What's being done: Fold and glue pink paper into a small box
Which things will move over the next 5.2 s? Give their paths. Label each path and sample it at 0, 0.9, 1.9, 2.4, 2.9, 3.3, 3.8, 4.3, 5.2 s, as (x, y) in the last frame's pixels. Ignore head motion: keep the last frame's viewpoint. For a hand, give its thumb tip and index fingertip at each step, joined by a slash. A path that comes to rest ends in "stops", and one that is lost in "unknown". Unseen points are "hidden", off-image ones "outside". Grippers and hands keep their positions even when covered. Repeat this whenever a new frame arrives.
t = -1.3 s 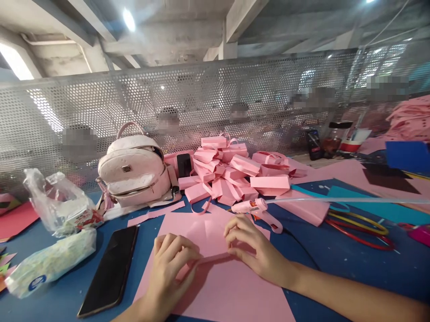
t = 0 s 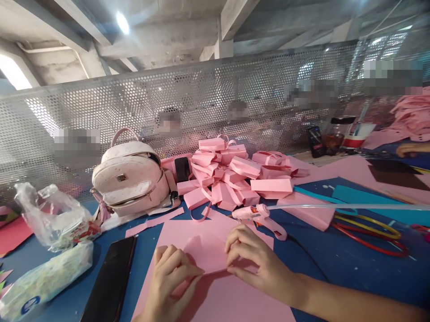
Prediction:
folded pink paper box: (210, 257) (212, 256) (210, 264) (205, 264) (210, 264) (199, 256) (203, 259) (207, 255) (213, 249)
left hand: (194, 270)/(203, 275) (193, 269)/(204, 272) (201, 273)/(208, 278) (201, 267)/(203, 278) (194, 268)/(195, 278) (182, 254)/(188, 258) (207, 299)/(183, 229) (206, 296)/(186, 225) (203, 285)/(193, 232)
right hand: (228, 266)/(232, 269) (232, 260)/(235, 266) (222, 274)/(224, 278) (211, 261)/(216, 273) (226, 261)/(233, 271) (224, 250)/(213, 229) (234, 297)/(210, 283) (234, 281)/(215, 281) (227, 264)/(206, 240)

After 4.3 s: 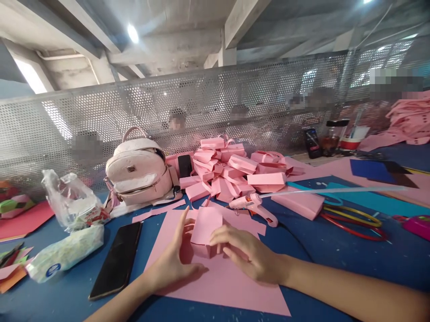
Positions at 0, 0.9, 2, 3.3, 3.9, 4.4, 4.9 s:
folded pink paper box: (206, 231) (210, 228) (209, 248) (209, 254) (206, 241) stops
left hand: (204, 266)/(187, 208) (201, 259)/(194, 214) (210, 288)/(187, 215) (204, 276)/(206, 236) (195, 247)/(205, 236) (202, 253)/(207, 242) (202, 251)/(207, 245)
right hand: (227, 249)/(211, 247) (222, 240)/(205, 219) (225, 239)/(223, 245) (217, 257)/(212, 237) (217, 247)/(213, 233) (217, 247)/(213, 239) (217, 244)/(216, 243)

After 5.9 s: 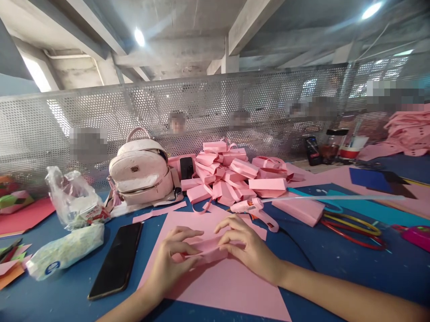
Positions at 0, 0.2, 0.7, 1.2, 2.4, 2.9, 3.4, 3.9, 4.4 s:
folded pink paper box: (208, 245) (208, 245) (207, 245) (207, 244) (209, 235) (208, 236) (206, 236) (208, 233) (208, 254)
left hand: (201, 252)/(204, 260) (201, 251)/(203, 263) (208, 252)/(209, 260) (210, 250)/(206, 262) (198, 248)/(195, 259) (201, 260)/(190, 215) (184, 233)/(182, 209) (203, 268)/(194, 216) (209, 314)/(198, 222)
right hand: (220, 243)/(222, 251) (220, 242)/(223, 251) (214, 245)/(218, 253) (217, 247)/(221, 255) (219, 238)/(228, 246) (224, 230)/(231, 237) (224, 228)/(227, 234) (226, 221)/(225, 228) (219, 231)/(217, 231)

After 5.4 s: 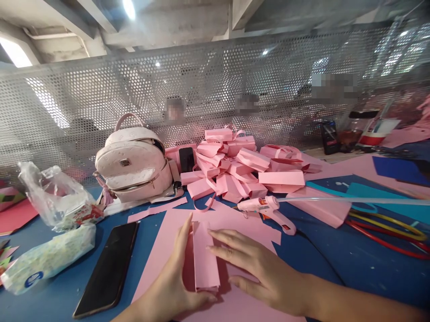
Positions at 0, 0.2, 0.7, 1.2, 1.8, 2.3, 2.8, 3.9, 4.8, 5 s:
folded pink paper box: (205, 257) (203, 257) (196, 242) (184, 221) (177, 260) stops
pink paper box with loop handle: (201, 188) (201, 188) (201, 188) (201, 188) (201, 188) (205, 195) (195, 206) (193, 181) (196, 191) (196, 191)
left hand: (217, 301)/(187, 219) (213, 301)/(185, 214) (205, 266)/(178, 211) (173, 237)/(175, 211) (212, 213)/(211, 215) (207, 188)/(203, 187) (192, 183)/(191, 179) (193, 172)/(190, 166) (191, 177)/(191, 167) (202, 199)/(204, 195)
right hand: (228, 280)/(207, 248) (231, 275)/(209, 243) (236, 263)/(213, 245) (236, 274)/(223, 286) (239, 301)/(229, 311) (240, 306)/(232, 315) (239, 302)/(229, 312) (242, 304)/(231, 315) (241, 302)/(230, 313) (239, 301)/(229, 312)

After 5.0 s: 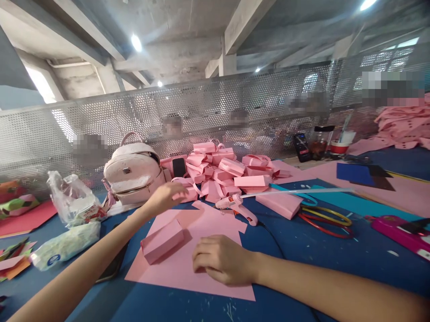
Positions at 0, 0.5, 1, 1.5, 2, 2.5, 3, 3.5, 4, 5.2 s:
folded pink paper box: (163, 241) (163, 241) (163, 241) (163, 241) (163, 241) (163, 241) (157, 241) (164, 220) (168, 216) (168, 216)
wide pink paper strip: (220, 216) (220, 216) (222, 216) (219, 215) (208, 211) (212, 318) (196, 292) (196, 293) (191, 285) (197, 253)
left hand: (185, 197)/(188, 194) (203, 211)/(206, 204) (201, 210)/(204, 203) (194, 207)/(197, 200) (169, 197)/(170, 202) outside (166, 321)/(169, 319) (168, 317)/(169, 315) (154, 269)/(163, 273) (187, 253)/(193, 249)
right hand: (205, 266)/(197, 274) (205, 269)/(198, 276) (206, 270)/(198, 275) (206, 270)/(198, 275) (204, 268)/(197, 274) (196, 260)/(183, 260) (170, 246)/(156, 230) (172, 225)/(162, 213) (190, 268)/(193, 264) (205, 250)/(201, 247)

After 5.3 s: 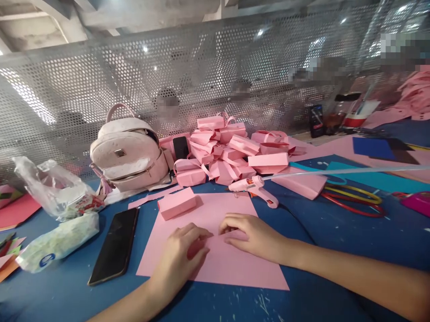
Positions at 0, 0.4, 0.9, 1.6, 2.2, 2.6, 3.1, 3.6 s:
right hand: (226, 240)/(221, 237) (226, 240)/(219, 236) (225, 241)/(222, 234) (225, 242)/(218, 240) (225, 238)/(224, 239) (225, 233)/(222, 238) (226, 238)/(218, 241) (241, 250)/(226, 243)

